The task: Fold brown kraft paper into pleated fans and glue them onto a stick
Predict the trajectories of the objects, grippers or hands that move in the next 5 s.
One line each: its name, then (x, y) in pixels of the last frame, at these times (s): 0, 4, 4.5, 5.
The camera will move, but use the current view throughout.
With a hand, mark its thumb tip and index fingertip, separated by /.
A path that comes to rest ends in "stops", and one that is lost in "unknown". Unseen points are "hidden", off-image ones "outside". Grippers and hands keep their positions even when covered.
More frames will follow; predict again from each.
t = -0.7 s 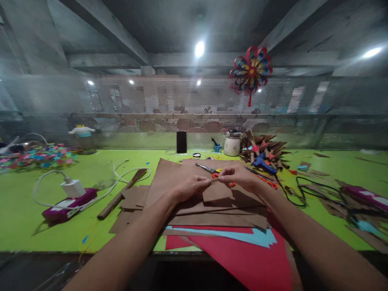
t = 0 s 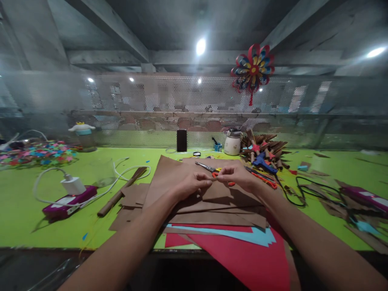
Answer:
right hand: (219, 179)/(220, 181) (224, 190)/(222, 192) (212, 185)/(221, 190) (216, 188)/(225, 196)

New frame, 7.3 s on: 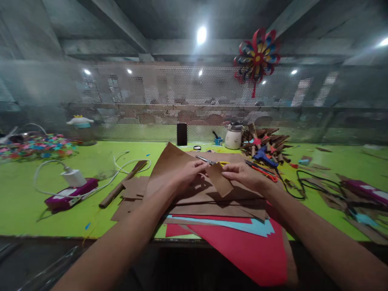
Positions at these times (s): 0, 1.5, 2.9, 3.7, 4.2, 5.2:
small brown kraft paper piece: (219, 179) (214, 189) (213, 190) (212, 189) (214, 189) (219, 186)
left hand: (212, 165)/(213, 171) (207, 186)/(208, 188) (207, 186)/(204, 188) (214, 182)/(205, 189) (216, 181)/(209, 189) (217, 180)/(210, 187)
right hand: (222, 175)/(216, 176) (222, 185)/(219, 190) (223, 188)/(221, 191) (223, 181)/(222, 185) (217, 183)/(219, 188) (221, 177)/(224, 182)

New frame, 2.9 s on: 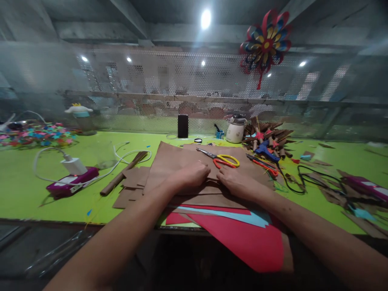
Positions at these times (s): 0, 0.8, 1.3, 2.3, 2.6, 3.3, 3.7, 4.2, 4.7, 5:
small brown kraft paper piece: (212, 182) (212, 181) (214, 181) (219, 178) (218, 178) (219, 179) (219, 178) (218, 183) (219, 178) (223, 167)
left hand: (207, 178)/(204, 180) (214, 174)/(204, 181) (216, 174)/(209, 180) (217, 172)/(209, 179) (215, 173)/(210, 179) (216, 174)/(210, 182) (215, 175)/(208, 183) (219, 176)/(210, 183) (215, 170)/(208, 175) (218, 176)/(217, 182)
right hand: (223, 181)/(221, 184) (223, 173)/(222, 178) (217, 175)/(219, 180) (221, 169)/(224, 174) (223, 167)/(226, 174) (224, 166)/(222, 171) (224, 167)/(227, 175) (220, 175)/(224, 181) (230, 166)/(221, 160) (226, 174)/(221, 175)

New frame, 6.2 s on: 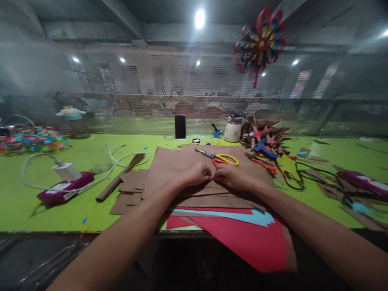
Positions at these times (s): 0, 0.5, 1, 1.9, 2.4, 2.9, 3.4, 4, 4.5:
small brown kraft paper piece: (213, 184) (213, 183) (212, 183) (215, 180) (218, 179) (219, 174) (224, 170) (220, 179) (213, 184)
left hand: (210, 179)/(210, 180) (205, 179)/(206, 182) (203, 181)/(204, 184) (216, 174)/(205, 181) (218, 171)/(216, 178) (214, 171)/(209, 177) (216, 173)/(213, 178) (212, 159)/(215, 162) (210, 180)/(209, 183)
right hand: (216, 178)/(214, 182) (222, 177)/(223, 184) (226, 180)/(221, 183) (225, 172)/(220, 170) (221, 168)/(224, 172) (224, 163)/(228, 170) (231, 166)/(220, 156) (221, 176)/(222, 179) (213, 180)/(213, 183)

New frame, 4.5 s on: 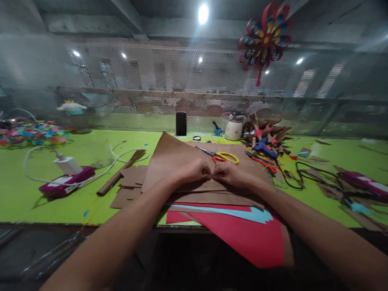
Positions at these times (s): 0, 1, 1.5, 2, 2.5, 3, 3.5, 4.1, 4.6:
small brown kraft paper piece: (212, 181) (215, 181) (213, 176) (215, 175) (216, 172) (215, 172) (218, 171) (220, 174) (218, 171)
left hand: (210, 177)/(209, 180) (208, 177)/(209, 181) (216, 171)/(204, 180) (217, 170)/(211, 178) (215, 170)/(209, 175) (213, 168)/(209, 178) (214, 168)/(210, 178) (218, 171)/(209, 178) (214, 168)/(208, 175)
right hand: (213, 177)/(213, 180) (227, 176)/(227, 180) (224, 170)/(222, 174) (218, 170)/(218, 173) (222, 166)/(221, 171) (223, 165)/(219, 169) (225, 164)/(225, 168) (221, 168)/(229, 176) (227, 158)/(225, 168)

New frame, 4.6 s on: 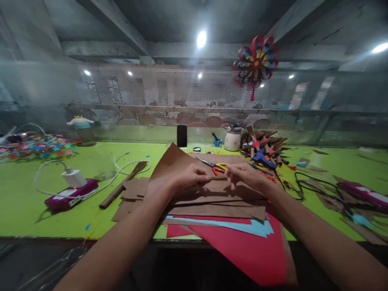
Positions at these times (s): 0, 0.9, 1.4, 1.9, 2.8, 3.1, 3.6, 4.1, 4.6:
small brown kraft paper piece: (218, 183) (216, 187) (213, 195) (216, 193) (214, 188) (214, 186) (216, 187) (218, 186) (218, 184)
left hand: (214, 179)/(208, 186) (217, 183)/(215, 187) (210, 188)/(211, 190) unknown
right hand: (226, 170)/(225, 179) (217, 184)/(219, 190) (214, 189)/(214, 192) (222, 188)/(222, 193) (224, 184)/(223, 186) (222, 182)/(222, 186) (217, 182)/(221, 189) (219, 181)/(223, 186) (221, 180)/(225, 185)

